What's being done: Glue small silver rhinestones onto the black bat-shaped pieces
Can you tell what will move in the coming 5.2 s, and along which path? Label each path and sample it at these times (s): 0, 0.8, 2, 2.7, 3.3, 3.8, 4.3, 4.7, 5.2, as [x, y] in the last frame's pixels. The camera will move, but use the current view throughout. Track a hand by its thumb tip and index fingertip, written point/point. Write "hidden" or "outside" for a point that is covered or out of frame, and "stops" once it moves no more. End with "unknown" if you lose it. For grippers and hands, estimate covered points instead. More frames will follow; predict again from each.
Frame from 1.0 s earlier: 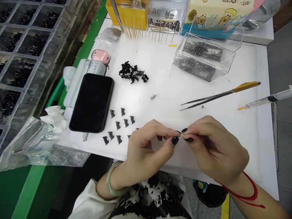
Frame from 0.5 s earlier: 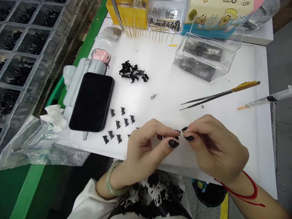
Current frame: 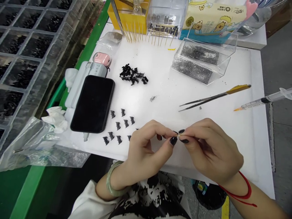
thin wooden pick: [179, 136] [177, 135] [178, 136] [180, 138] [180, 140] [193, 147] [207, 154] stops
left hand: [172, 138]/[178, 139] [172, 138]/[176, 140] [173, 136]/[178, 138] [172, 135]/[178, 136] [174, 138]/[181, 140] [171, 142]/[182, 145] [174, 154]/[186, 157] [175, 155]/[185, 160] [177, 153]/[181, 160]
right hand: [183, 133]/[180, 138] [183, 134]/[179, 139] [182, 133]/[179, 140] [183, 134]/[180, 145] [185, 137]/[181, 145] [190, 140]/[193, 157] [188, 143]/[202, 162] [187, 145]/[204, 162] [185, 145]/[202, 164]

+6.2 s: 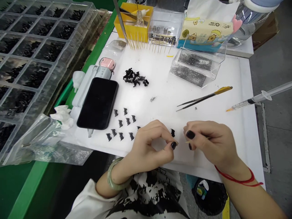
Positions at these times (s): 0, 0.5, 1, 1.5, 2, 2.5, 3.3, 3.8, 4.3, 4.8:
metal tweezers with yellow end: [205, 98] [205, 98] [223, 101] [211, 100] [219, 103] [216, 135] [220, 137] [187, 151] [211, 155] [229, 122]
thin wooden pick: [189, 142] hidden hidden hidden hidden [205, 106] stops
left hand: [173, 143]/[175, 149] [166, 137]/[170, 141] [166, 134]/[170, 139] [165, 132]/[168, 136] [165, 131]/[170, 133] [164, 130]/[168, 132] [166, 130]/[169, 132] [166, 127]/[169, 130] [163, 128]/[166, 131] [167, 133]/[175, 130]
right hand: [187, 129]/[198, 151] [197, 111]/[194, 108] [192, 104]/[187, 107] [199, 115]/[202, 107] [187, 115]/[189, 112] [184, 138]/[199, 135] [190, 137]/[199, 136] [186, 154]/[177, 141] [191, 145]/[203, 148] [191, 129]/[204, 127]

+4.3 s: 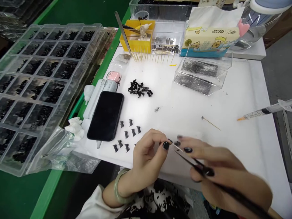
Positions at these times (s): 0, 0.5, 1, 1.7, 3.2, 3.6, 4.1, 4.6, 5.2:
metal tweezers with yellow end: [219, 184] [238, 146] [239, 148] [238, 134] [217, 117] [218, 116] [221, 137] stops
black bat-shaped piece: hidden hidden hidden hidden [178, 154] [176, 149] stops
left hand: [168, 142]/[171, 145] [172, 147]/[181, 145] [173, 146]/[181, 144] [172, 146]/[181, 146] [174, 159]/[180, 147] [171, 154]/[177, 143] [174, 152]/[176, 145] stops
right hand: [198, 165]/[211, 174] [198, 146]/[211, 147] [198, 145]/[210, 149] [195, 140]/[204, 139] [197, 136]/[193, 136] [195, 135]/[191, 136] [194, 142]/[199, 141] [192, 140]/[195, 142] [191, 140]/[194, 143]

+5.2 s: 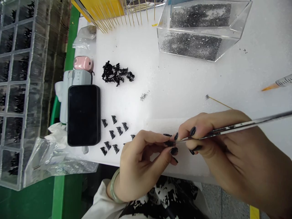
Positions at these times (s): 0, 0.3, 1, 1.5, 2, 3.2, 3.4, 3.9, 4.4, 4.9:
metal tweezers with yellow end: [235, 128] [234, 114] [234, 113] [235, 108] [234, 103] [238, 107] hidden [186, 171] outside outside
black bat-shaped piece: [170, 144] [170, 144] [171, 145] [171, 145] [170, 144] [169, 144] [168, 142] [214, 132] [264, 121] [264, 115]
left hand: [170, 149]/[169, 143] [170, 150]/[170, 144] [170, 149]/[170, 145] [170, 149]/[170, 145] [169, 149]/[168, 144] [170, 149]/[167, 145] [170, 148]/[171, 139] [170, 165]/[178, 138] [112, 134]/[116, 123] [103, 116]/[111, 110]
right hand: [188, 134]/[191, 141] [191, 128]/[195, 130] [190, 132]/[194, 135] [188, 129]/[193, 132] [187, 127]/[194, 130] [199, 120]/[204, 123] [218, 116]/[204, 130] [200, 156]/[183, 171] [288, 121]/[275, 120] outside/[282, 115]

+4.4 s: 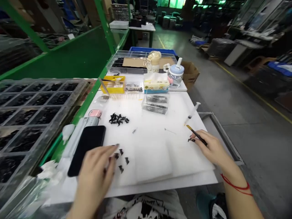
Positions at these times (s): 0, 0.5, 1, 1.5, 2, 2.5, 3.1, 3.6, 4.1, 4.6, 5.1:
metal tweezers with yellow end: [197, 136] [200, 136] [176, 126] [175, 127] [176, 126] [173, 135] [171, 136] [173, 153] [175, 152] [182, 127] [180, 131]
thin wooden pick: [171, 131] [171, 131] [171, 131] [171, 131] [171, 131] [165, 134] [158, 139] [157, 147] [157, 150] [172, 127] [174, 130]
black bat-shaped piece: [107, 152] [107, 152] [107, 152] [107, 152] [107, 152] [108, 154] [131, 152] [153, 151] stops
left hand: [115, 156]/[120, 147] [101, 149]/[107, 145] [103, 150]/[108, 147] [104, 150]/[108, 148] [104, 150]/[108, 148] [104, 152]/[108, 150] [153, 157]/[160, 156] [149, 154]/[152, 151] [152, 152]/[154, 153] stops
right hand: [193, 138]/[191, 138] [195, 137]/[194, 136] [170, 131]/[171, 127] [171, 133]/[172, 128] [171, 132]/[173, 127] [173, 139]/[168, 139] [167, 138]/[160, 140] [165, 147]/[158, 149] [166, 151]/[160, 150] [177, 131]/[173, 131] unknown

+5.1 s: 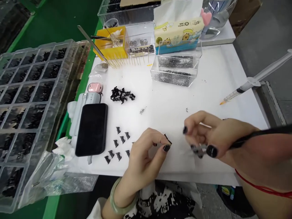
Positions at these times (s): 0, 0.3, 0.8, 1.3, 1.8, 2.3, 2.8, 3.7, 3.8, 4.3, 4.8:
metal tweezers with yellow end: [220, 115] [224, 126] [217, 138] [217, 137] [219, 131] [217, 113] [213, 114] [216, 122] [212, 125] [206, 126] [201, 136]
black bat-shaped piece: [167, 139] [167, 139] [167, 139] [167, 139] [167, 139] [167, 139] [168, 142] [170, 148] [168, 146] [165, 146] [165, 144]
left hand: [165, 145]/[169, 148] [165, 146]/[170, 149] [165, 145]/[170, 147] [165, 145]/[169, 146] [164, 145]/[170, 146] [160, 143]/[165, 133] [155, 149]/[170, 143] [164, 151]/[169, 141] [165, 150]/[165, 135] [165, 148]/[160, 131] [164, 148]/[154, 129]

